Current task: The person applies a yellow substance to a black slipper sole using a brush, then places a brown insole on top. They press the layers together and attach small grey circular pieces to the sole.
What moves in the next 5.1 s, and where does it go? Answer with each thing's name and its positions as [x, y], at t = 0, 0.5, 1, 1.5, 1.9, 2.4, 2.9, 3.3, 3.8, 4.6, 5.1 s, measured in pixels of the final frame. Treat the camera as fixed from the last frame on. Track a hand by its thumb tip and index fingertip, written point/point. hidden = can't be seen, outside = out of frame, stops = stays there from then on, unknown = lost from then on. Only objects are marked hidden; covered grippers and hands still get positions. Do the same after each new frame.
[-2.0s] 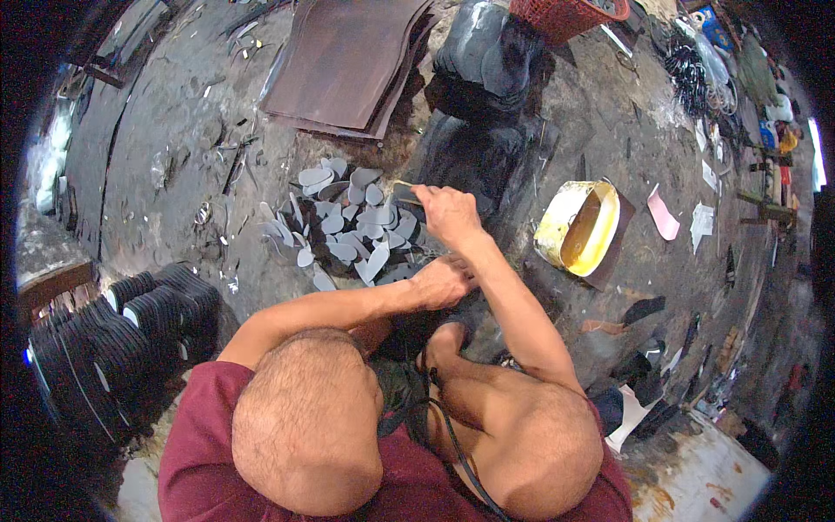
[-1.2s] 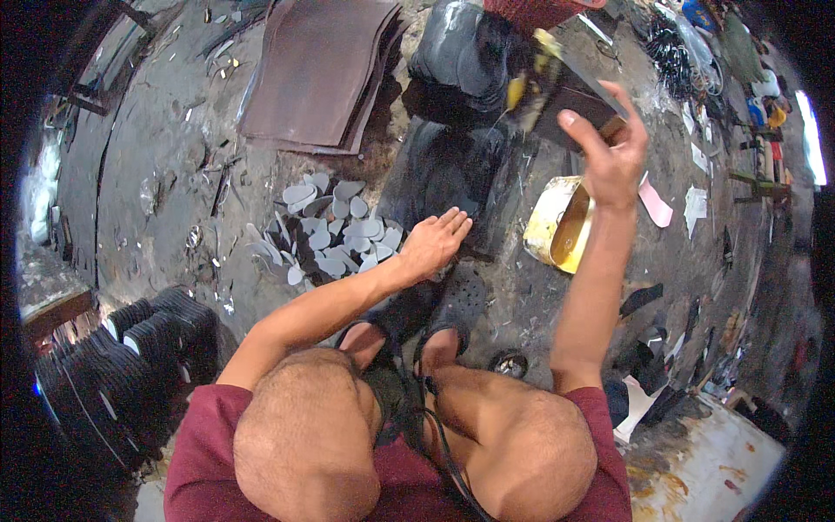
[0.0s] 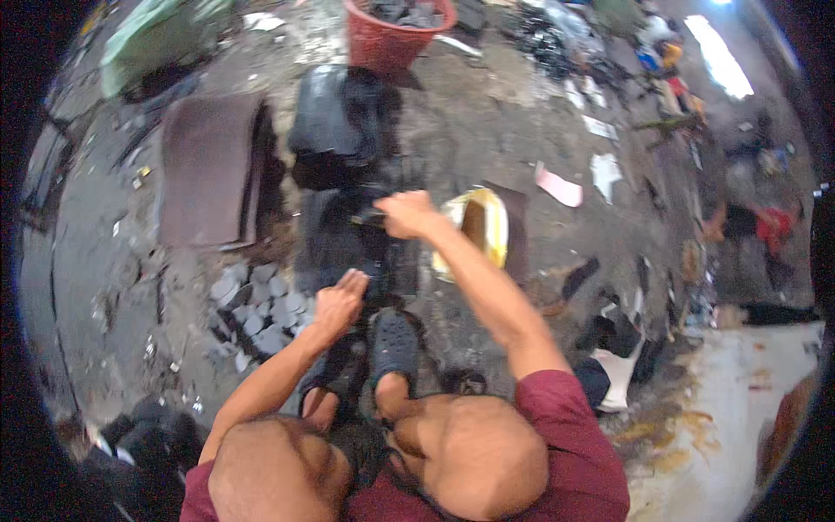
flat glue spreader brush: [370, 213] [373, 199] [362, 278] [334, 230] [342, 234] [356, 284] [453, 215] [481, 231] [493, 231] [367, 201] [490, 226]
black rubber sheet: [344, 243] [344, 243] [346, 232] [343, 236] [348, 241] [345, 234] [347, 230] [368, 127] [338, 102] [342, 109] [342, 109]
left hand: [356, 299]/[363, 276] [351, 284]/[364, 259] [307, 276]/[302, 259] [309, 288]/[297, 271] [311, 281]/[304, 267] [308, 282]/[306, 267] [348, 244]/[336, 242] [333, 172]/[335, 150] [318, 120]/[320, 123] [338, 297]/[351, 274] [335, 294]/[349, 271]
right hand: [396, 221]/[383, 212] [391, 206]/[384, 194] [380, 278]/[369, 268] [357, 234]/[345, 222] [366, 236]/[347, 228] [369, 293]/[348, 283] [449, 227]/[454, 207] [477, 241]/[487, 225] [494, 242]/[500, 233] [359, 220]/[349, 203] [492, 229]/[508, 213]

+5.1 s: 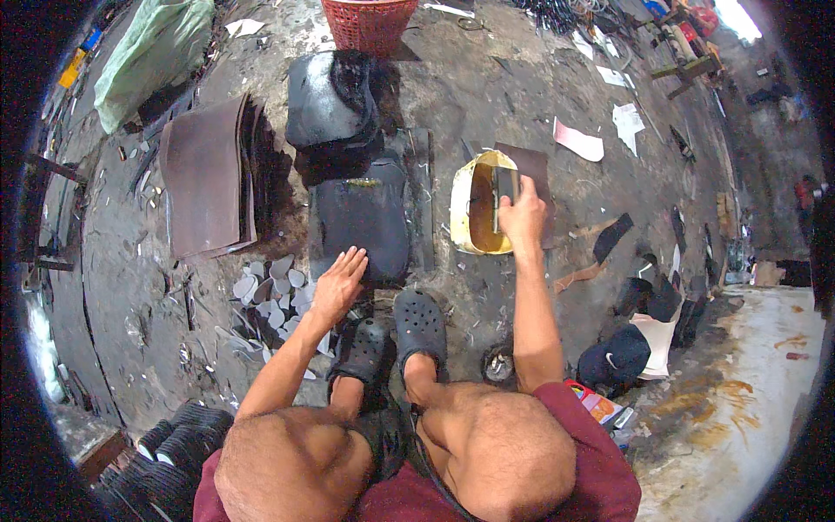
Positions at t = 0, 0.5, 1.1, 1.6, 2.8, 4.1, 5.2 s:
flat glue spreader brush: [505, 193] [537, 251] [381, 178] [373, 166] [331, 271] [366, 194] [365, 183]
left hand: [355, 283]/[366, 258] [360, 281]/[367, 259] [362, 288]/[369, 268] [363, 287]/[370, 264] [407, 330]/[418, 304] [387, 285]/[395, 265] [361, 280]/[368, 254]
right hand: [507, 196]/[523, 177] [550, 257]/[553, 231] [391, 173]/[402, 146] [373, 179]/[379, 158] [354, 272]/[336, 266] [379, 183]/[365, 189] [384, 182]/[365, 176]

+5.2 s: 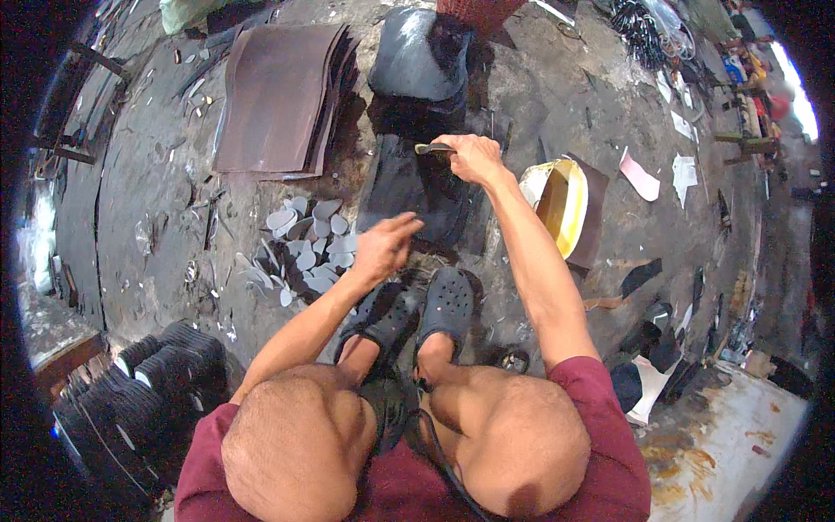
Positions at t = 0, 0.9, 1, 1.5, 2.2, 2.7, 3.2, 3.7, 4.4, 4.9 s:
flat glue spreader brush: [433, 149] [423, 242] [422, 243] [553, 184] [590, 219] [596, 217] [588, 204] [557, 200] [625, 207] [442, 151]
black rubber sheet: [417, 191] [417, 183] [416, 183] [414, 187] [418, 185] [477, 0] [424, 58] stops
left hand: [403, 243]/[418, 220] [375, 227]/[364, 206] [374, 225]/[362, 205] [392, 237]/[407, 211] [403, 211]/[408, 198] outside [414, 141]/[414, 122] [392, 238]/[411, 214] [393, 237]/[415, 216] [396, 252]/[410, 233]
right hand: [453, 154]/[436, 142] [432, 257]/[413, 244] [432, 258]/[413, 246] [550, 201]/[559, 171] [590, 222]/[600, 209] [596, 220]/[609, 215] [586, 211]/[601, 202] [556, 210]/[573, 199] [623, 224]/[630, 206] [451, 157]/[464, 141]

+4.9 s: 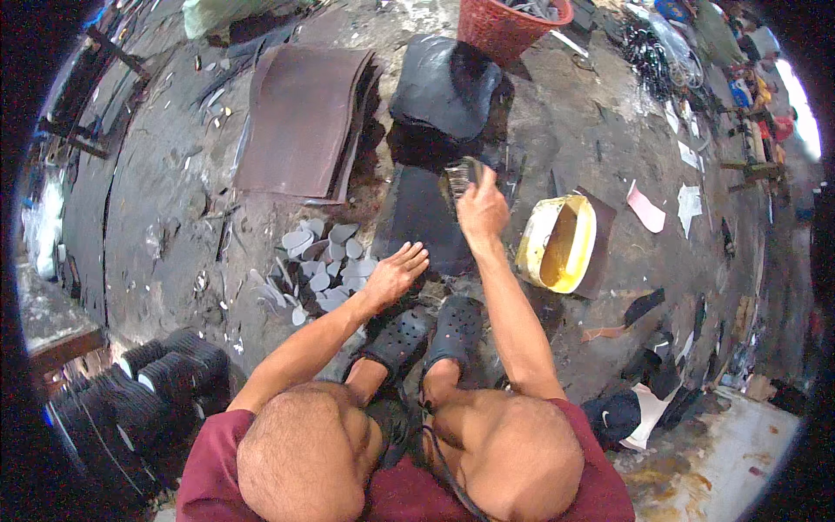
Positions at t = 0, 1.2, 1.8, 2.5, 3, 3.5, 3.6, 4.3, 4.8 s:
flat glue spreader brush: [462, 181] [403, 211] [429, 199] [431, 170] [461, 187] [462, 178] [446, 207] [436, 236] [444, 257]
left hand: [411, 278]/[425, 260] [438, 297]/[456, 272] [455, 302]/[474, 282] [437, 286]/[452, 266] [433, 283]/[451, 265] [434, 257]/[453, 237] [432, 265]/[450, 240] [392, 248]/[380, 226] [393, 242]/[382, 228]
right hand: [470, 188]/[483, 173] [426, 217]/[415, 204] [442, 224]/[441, 200] [452, 176]/[433, 169] [483, 191]/[463, 187] [474, 193]/[465, 179] [462, 213]/[451, 202] [456, 245]/[442, 233] [453, 271]/[436, 258]

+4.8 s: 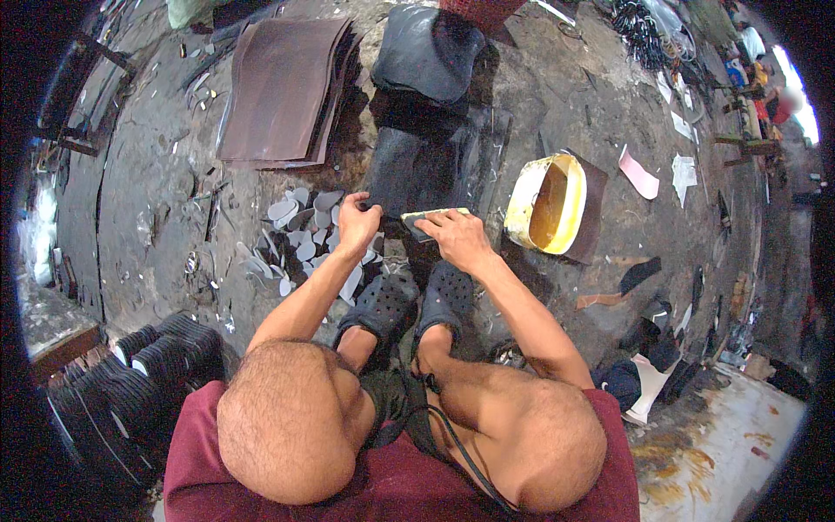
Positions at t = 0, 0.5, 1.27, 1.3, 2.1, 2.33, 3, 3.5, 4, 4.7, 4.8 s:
flat glue spreader brush: [429, 221] [421, 224] [568, 195] [570, 195] [569, 189] [450, 127] [576, 196] [588, 246] [577, 148] [443, 130] [421, 118]
black rubber sheet: [416, 174] [421, 174] [440, 147] [441, 146] [429, 53] stops
left hand: [378, 209]/[367, 196] [383, 193]/[377, 183] [409, 142]/[424, 147] [416, 141]/[430, 146] [421, 117]/[411, 109] [398, 235]/[412, 205] [390, 229]/[412, 210] [390, 231]/[403, 214] [384, 234]/[405, 214] [397, 241]/[417, 218] [400, 242]/[417, 217]
right hand: [440, 235]/[422, 222] [446, 235]/[432, 215] [568, 202]/[580, 188] [571, 204]/[584, 190] [556, 196]/[568, 176] [465, 148]/[461, 124] [576, 198]/[585, 195] [599, 251]/[610, 231] [582, 166]/[595, 145] [439, 145]/[451, 129] [423, 136]/[427, 116]

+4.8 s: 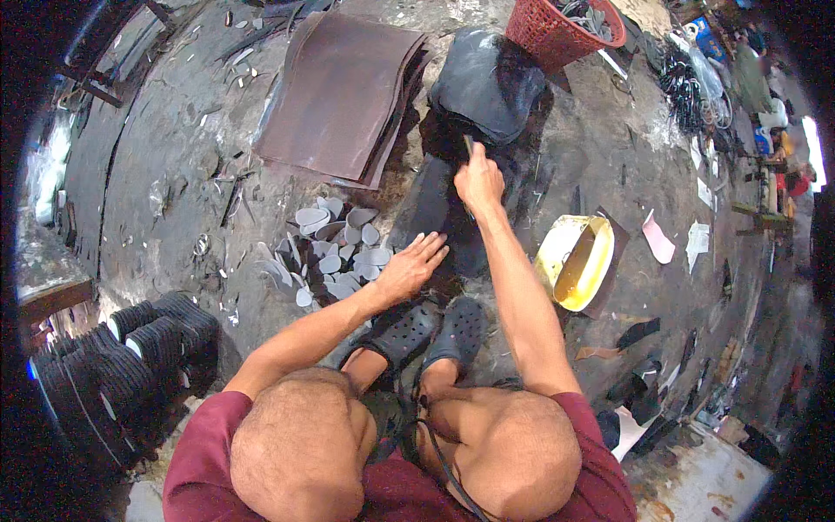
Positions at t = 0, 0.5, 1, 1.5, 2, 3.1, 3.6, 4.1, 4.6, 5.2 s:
flat glue spreader brush: [470, 149] [455, 154] [409, 217] [421, 223] [405, 257] [470, 176] [486, 185] [452, 199] [488, 181] [450, 262]
left hand: [425, 268]/[446, 248] [431, 268]/[450, 244] [449, 286]/[449, 251] [453, 311]/[467, 290] [447, 329]/[464, 317] [447, 275]/[463, 260] [443, 275]/[458, 258] [436, 281]/[455, 260] [431, 254]/[437, 233] [416, 224]/[408, 211]
right hand: [468, 167]/[475, 148] [470, 174]/[457, 159] [430, 227]/[412, 212] [440, 232]/[433, 222] [423, 267]/[417, 251] [479, 188]/[464, 175] [508, 194]/[488, 181] [474, 211]/[457, 192] [504, 195]/[486, 178] [464, 278]/[449, 259]

